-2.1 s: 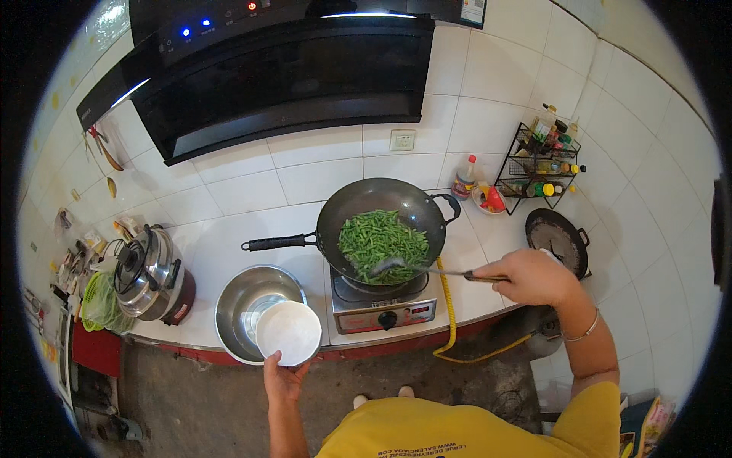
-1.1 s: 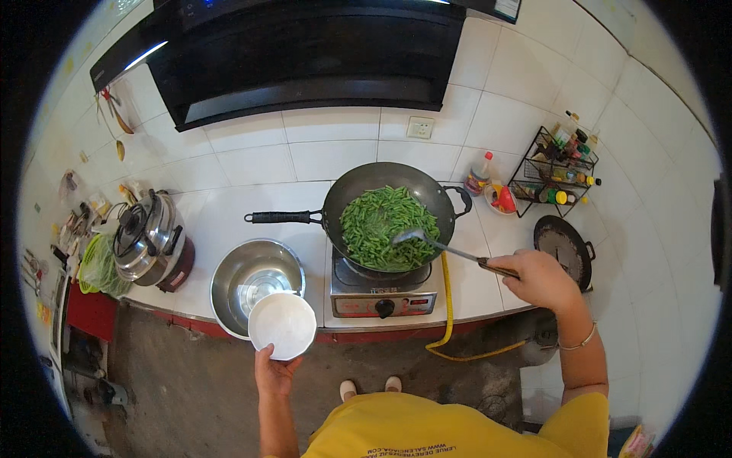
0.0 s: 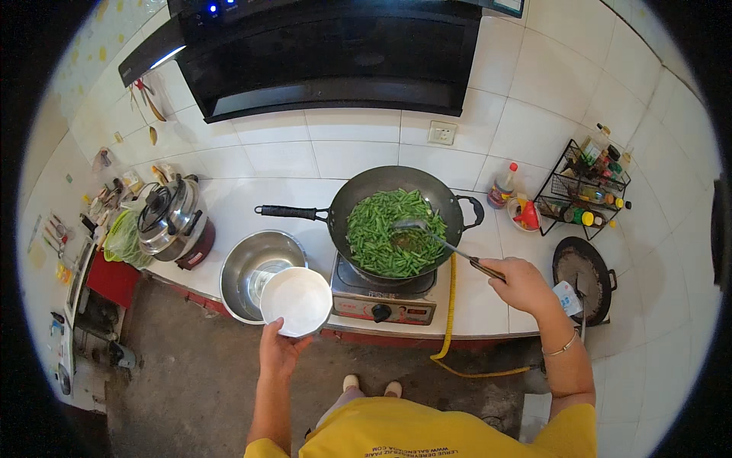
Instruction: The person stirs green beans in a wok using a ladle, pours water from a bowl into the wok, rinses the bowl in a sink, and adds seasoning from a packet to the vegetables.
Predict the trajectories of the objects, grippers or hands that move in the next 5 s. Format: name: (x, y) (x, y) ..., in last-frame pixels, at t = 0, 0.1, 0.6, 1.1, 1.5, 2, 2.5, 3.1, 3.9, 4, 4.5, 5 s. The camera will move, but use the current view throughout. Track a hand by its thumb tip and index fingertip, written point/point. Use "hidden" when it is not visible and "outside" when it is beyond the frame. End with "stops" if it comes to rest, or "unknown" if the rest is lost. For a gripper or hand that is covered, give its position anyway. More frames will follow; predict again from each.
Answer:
metal ladle with brown handle: (455, 250) (443, 249) (472, 253) (468, 234) (450, 228) (400, 257) (436, 258) (431, 255) (431, 256) (434, 255) (451, 247) (408, 236)
white bowl with blue outside: (296, 302) (296, 299) (301, 287) (293, 274) (294, 273) (299, 248) (325, 224) (364, 206) (357, 183) (352, 181) (370, 180) (353, 188)
left hand: (278, 320)/(285, 310) (278, 317)/(285, 307) (279, 302)/(289, 294) (274, 288)/(282, 281) (274, 287)/(283, 279) (276, 260)/(286, 255) (302, 228)/(312, 230) (352, 203)/(344, 204) (348, 181)/(338, 172) (339, 179)/(331, 166) (342, 180)/(356, 156) (328, 196)/(330, 168)
right hand: (491, 282)/(481, 264) (484, 286)/(472, 269) (522, 280)/(508, 263) (500, 275)/(492, 257) (468, 270)/(465, 253) (440, 291)/(427, 274) (465, 300)/(459, 283) (455, 289)/(445, 278) (446, 295)/(442, 281) (446, 297)/(444, 282) (459, 292)/(464, 270) (440, 274)/(427, 257)

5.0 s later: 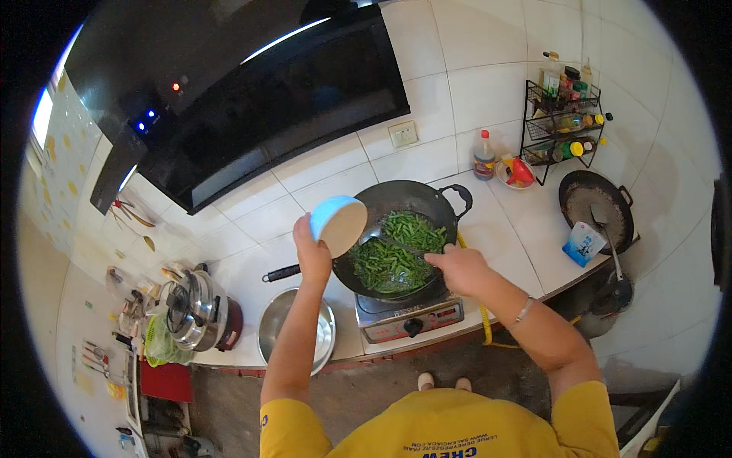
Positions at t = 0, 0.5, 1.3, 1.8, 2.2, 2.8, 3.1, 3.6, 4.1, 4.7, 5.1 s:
metal ladle with brown handle: (406, 248) (451, 259) (421, 256) (434, 246) (431, 249) (387, 254) (426, 273) (434, 242) (414, 258) (431, 256) (429, 262)
white bowl with blue outside: (339, 226) (326, 266) (310, 350) (302, 344) (305, 348) (301, 354) (315, 343) (322, 348) (314, 355) (317, 345) (324, 349)
chopped green beans: (397, 252) (397, 257) (378, 268) (376, 257) (374, 261) (375, 263) (361, 270) (373, 256) stops
left hand: (319, 241)/(311, 217) (322, 287)/(325, 280) (307, 367)/(314, 358) (299, 363)/(305, 354) (302, 368)/(309, 358) (298, 373)/(303, 361) (310, 362)/(318, 353) (315, 366)/(323, 355) (308, 373)/(316, 362) (310, 363)/(319, 353) (316, 368)/(326, 357)
right hand: (450, 271)/(432, 260) (501, 269)/(482, 263) (472, 270)/(453, 256) (480, 271)/(464, 254) (471, 278)/(462, 260) (435, 271)/(419, 262) (496, 280)/(470, 276) (482, 265)/(465, 249) (453, 278)/(441, 262) (472, 285)/(459, 266) (470, 289)/(460, 273)

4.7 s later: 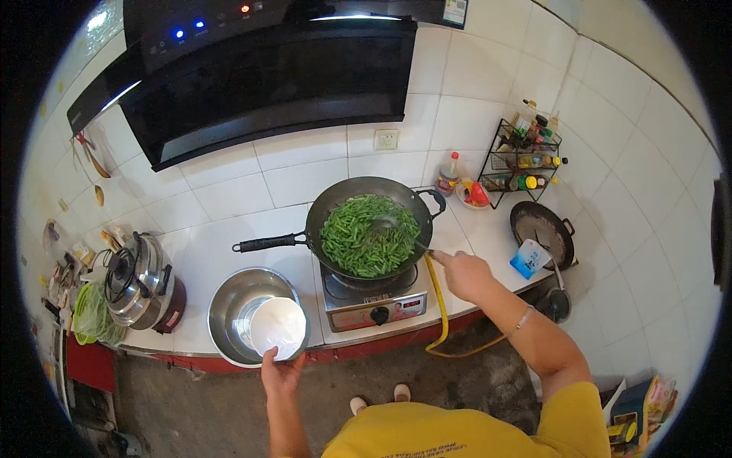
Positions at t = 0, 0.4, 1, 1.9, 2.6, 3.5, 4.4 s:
metal ladle with brown handle: (415, 243) (411, 249) (369, 232) (423, 227) (408, 220) (415, 263) (427, 249)
white bowl with blue outside: (279, 329) (285, 334) (278, 346) (283, 338) (276, 342) (293, 328) (326, 342)
left hand: (272, 347)/(278, 338) (277, 353)/(284, 344) (275, 365)/(278, 356) (277, 356)/(282, 345) (269, 361)/(274, 351) (286, 346)/(290, 336) (319, 363)/(313, 354)
right hand: (451, 271)/(439, 255) (448, 276)/(438, 262) (415, 251)/(398, 243) (458, 251)/(449, 239) (429, 246)/(424, 233) (464, 281)/(447, 270) (472, 276)/(459, 258)

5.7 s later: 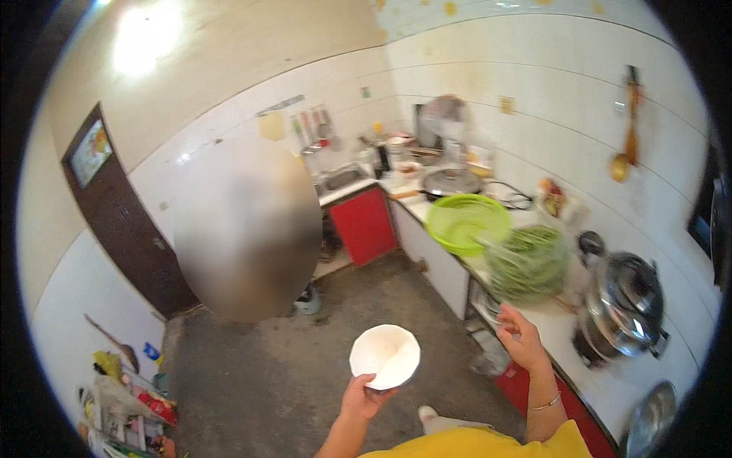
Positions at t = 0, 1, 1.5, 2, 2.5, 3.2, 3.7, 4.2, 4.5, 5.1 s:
white bowl with blue outside: (384, 357) (295, 207) (308, 197) (314, 189) (316, 188) (317, 191) (317, 193) (319, 198) (319, 200) (318, 189)
left hand: (372, 376)/(373, 364) (288, 210)/(291, 215) (303, 198)/(302, 203) (309, 189)/(309, 194) (312, 188)/(312, 194) (312, 191)/(313, 196) (312, 193)/(313, 199) (314, 198)/(314, 204) (315, 201)/(315, 206) (313, 190)/(314, 195)
right hand: (495, 336)/(501, 311) (328, 191)/(331, 184) (328, 180)/(331, 177) (333, 179)/(331, 180) stops

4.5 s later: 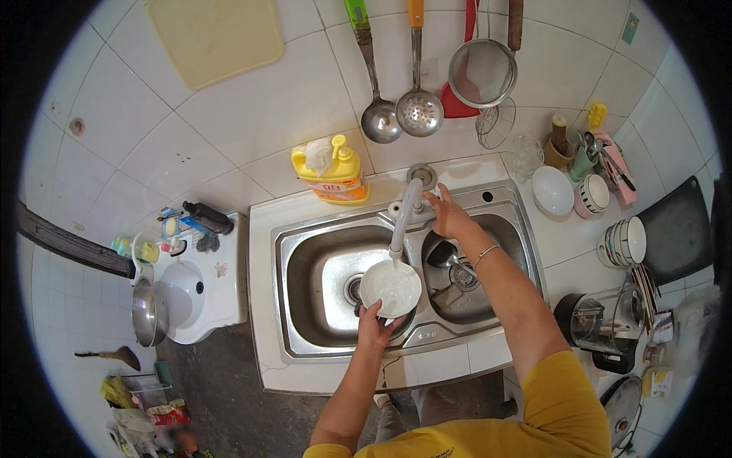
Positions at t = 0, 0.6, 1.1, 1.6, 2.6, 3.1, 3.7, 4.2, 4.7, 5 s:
white bowl with blue outside: (390, 289) (394, 276) (393, 289) (393, 287) (477, 429) outside hidden hidden hidden hidden
left hand: (379, 301)/(375, 297) (381, 292)/(378, 282) (382, 303)/(375, 293) (383, 301)/(376, 293) (454, 439)/(465, 417) outside unknown
right hand: (439, 223)/(425, 192) (444, 219)/(426, 192) (444, 224)/(428, 192) (439, 206)/(434, 195) (522, 451)/(524, 431) unknown

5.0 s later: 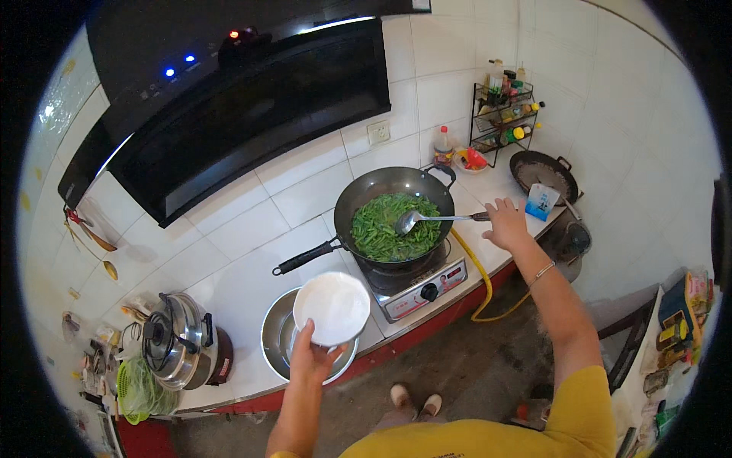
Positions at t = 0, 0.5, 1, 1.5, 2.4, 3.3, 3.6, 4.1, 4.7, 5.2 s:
metal ladle with brown handle: (451, 218) (471, 216) (447, 205) (435, 234) (440, 208) (435, 206) (441, 192) (438, 194) (443, 228) (440, 219)
white bowl with blue outside: (332, 308) (356, 220) (345, 208) (335, 226) (347, 269) (327, 291) (331, 288) (338, 294) (340, 293) (345, 260)
left hand: (308, 319)/(315, 312) (345, 220)/(331, 227) (328, 206)/(333, 215) (315, 231)/(322, 237) (332, 284)/(338, 284) (313, 308)/(321, 304) (316, 307)/(323, 302) (323, 312)/(330, 307) (325, 311)/(330, 306) (332, 268)/(332, 269)
right hand: (489, 231)/(490, 206) (502, 224)/(497, 220) (477, 225)/(471, 216) (479, 234)/(466, 228) (482, 205)/(468, 198) (469, 203)/(455, 208) (477, 193)/(464, 196) (469, 211)/(457, 199) (492, 222)/(472, 223) (484, 226)/(469, 221)

